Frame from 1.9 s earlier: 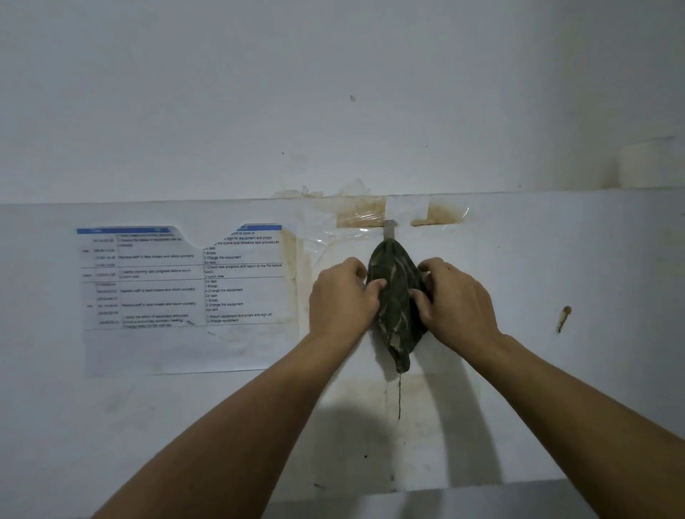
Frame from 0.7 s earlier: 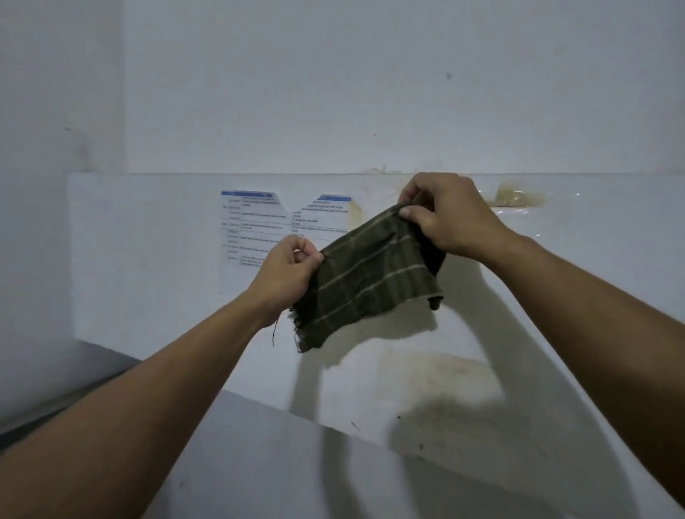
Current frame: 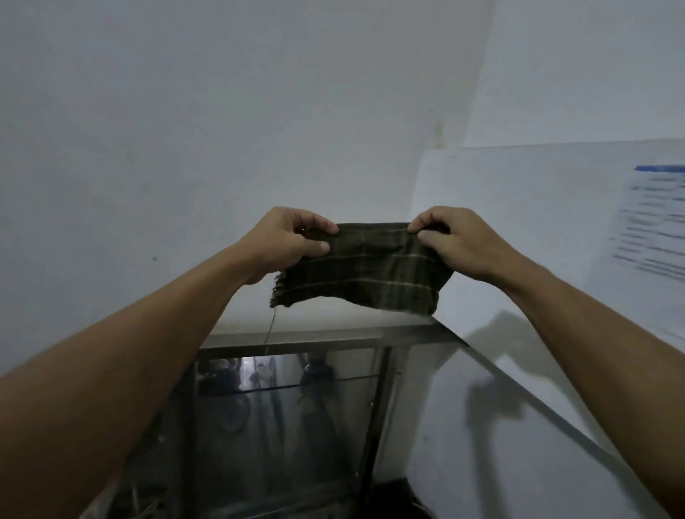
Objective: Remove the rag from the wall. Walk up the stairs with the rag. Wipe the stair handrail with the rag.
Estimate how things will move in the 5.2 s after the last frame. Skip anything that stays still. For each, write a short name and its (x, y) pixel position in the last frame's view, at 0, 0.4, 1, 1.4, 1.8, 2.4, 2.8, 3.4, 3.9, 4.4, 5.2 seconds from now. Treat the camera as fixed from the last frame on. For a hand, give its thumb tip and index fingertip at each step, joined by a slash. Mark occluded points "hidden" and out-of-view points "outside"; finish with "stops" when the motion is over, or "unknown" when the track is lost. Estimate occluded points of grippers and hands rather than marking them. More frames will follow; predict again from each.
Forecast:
dark green plaid rag: (362, 265) (127, 274) outside hidden hidden hidden hidden hidden hidden hidden hidden
left hand: (324, 247)/(338, 236) (62, 267)/(84, 242) outside unknown
right hand: (421, 235)/(409, 234) (183, 249)/(164, 235) outside unknown

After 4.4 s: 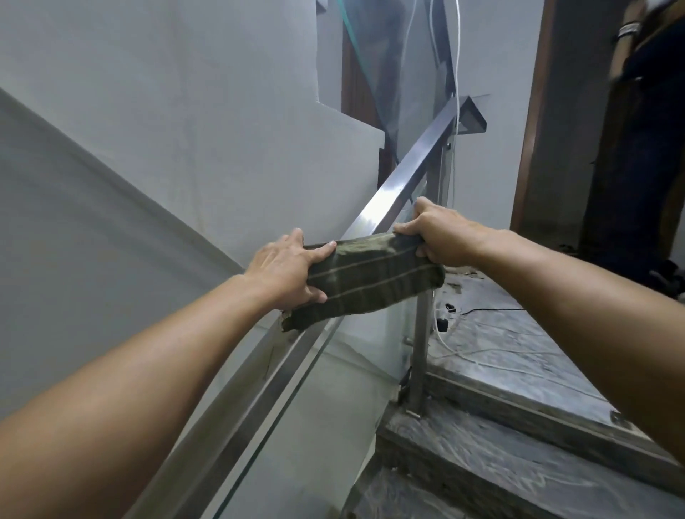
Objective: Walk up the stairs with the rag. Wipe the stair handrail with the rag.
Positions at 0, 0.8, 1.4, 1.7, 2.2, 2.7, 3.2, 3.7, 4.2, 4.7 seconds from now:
dark green plaid rag: (366, 276) (378, 221) (363, 235) (336, 271) (256, 390) outside outside hidden hidden hidden
left hand: (333, 289)/(337, 233) (371, 228)/(360, 207) (363, 256)/(348, 227) (335, 297)/(319, 263) (253, 425)/(232, 371) outside outside unknown
right hand: (408, 245)/(396, 238) (394, 185)/(380, 184) (378, 222)/(363, 203) (356, 259)/(341, 237) (285, 367)/(253, 335) outside outside unknown

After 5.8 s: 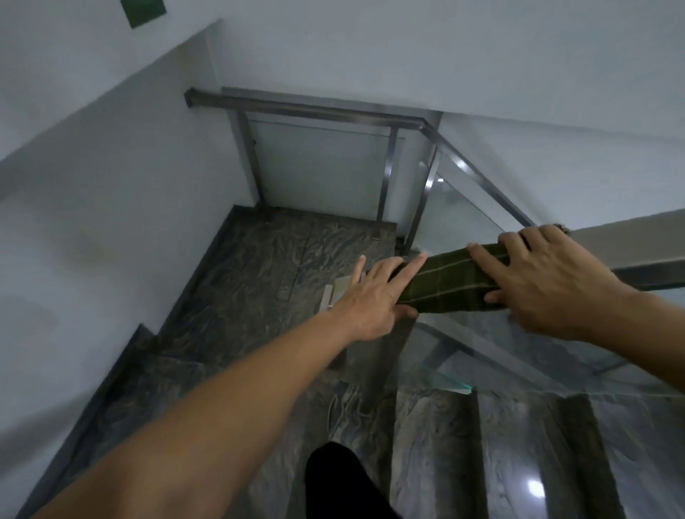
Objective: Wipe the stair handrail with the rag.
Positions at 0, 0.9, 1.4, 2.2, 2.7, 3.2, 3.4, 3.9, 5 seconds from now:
dark green plaid rag: (447, 281) (360, 296) (343, 288) (337, 301) (331, 301) (321, 329) (318, 331) (323, 313) (345, 301)
left hand: (415, 307)/(420, 249) (341, 318)/(356, 270) (321, 314)/(338, 263) (330, 315)/(352, 287) (330, 303)/(341, 292) (321, 312)/(335, 325) (314, 319)/(334, 325) (325, 303)/(350, 303) (362, 301)/(383, 308)
right hand: (485, 294)/(470, 237) (378, 304)/(393, 264) (340, 306)/(368, 274) (322, 320)/(344, 281) (313, 311)/(334, 298) (301, 343)/(326, 334) (298, 347)/(326, 341) (303, 324)/(328, 325) (319, 295)/(340, 303)

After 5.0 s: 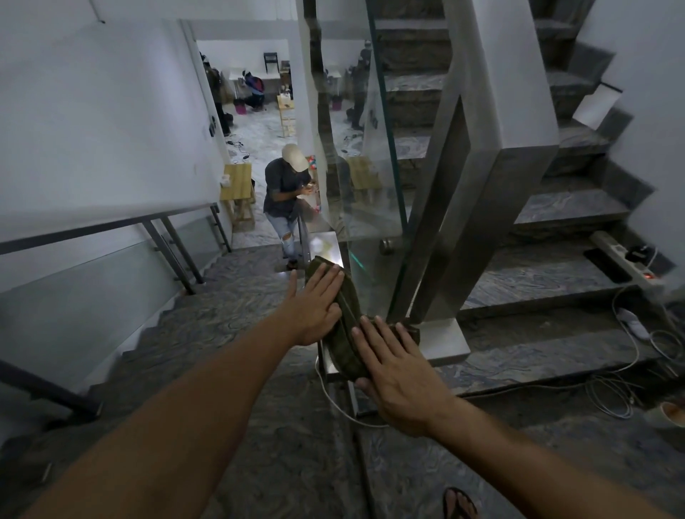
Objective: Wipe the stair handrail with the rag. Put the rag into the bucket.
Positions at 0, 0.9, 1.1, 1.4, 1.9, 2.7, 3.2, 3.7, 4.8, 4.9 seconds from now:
dark green plaid rag: (347, 326) (330, 282) (328, 274) (328, 278) (341, 323) (416, 351) (449, 348) (534, 381) outside outside
left hand: (339, 299)/(340, 269) (333, 259)/(345, 239) (332, 250)/(341, 230) (328, 252)/(331, 231) (326, 301)/(327, 271) (392, 362)/(387, 326) (421, 387)/(427, 351) (494, 362)/(498, 357) outside outside
right hand: (355, 374)/(357, 328) (291, 336)/(331, 287) (292, 318)/(329, 277) (306, 317)/(328, 279) (326, 386)/(334, 333) (452, 374)/(441, 339) (471, 354)/(454, 330) (576, 410)/(566, 396) outside outside

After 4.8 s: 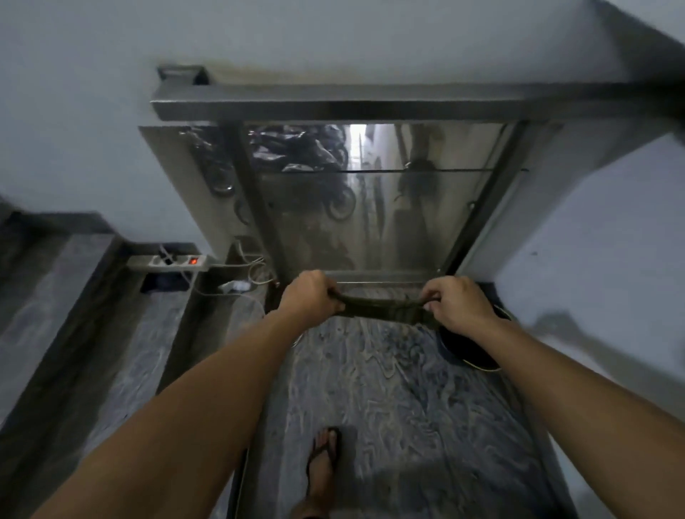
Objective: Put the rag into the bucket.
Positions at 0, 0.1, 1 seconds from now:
dark green plaid rag: (383, 309) (403, 296) (469, 339)
left hand: (341, 305)/(340, 300) (365, 283)/(367, 285) (455, 322)/(455, 316)
right hand: (424, 305)/(418, 303) (442, 298)/(437, 295) (489, 349)/(489, 344)

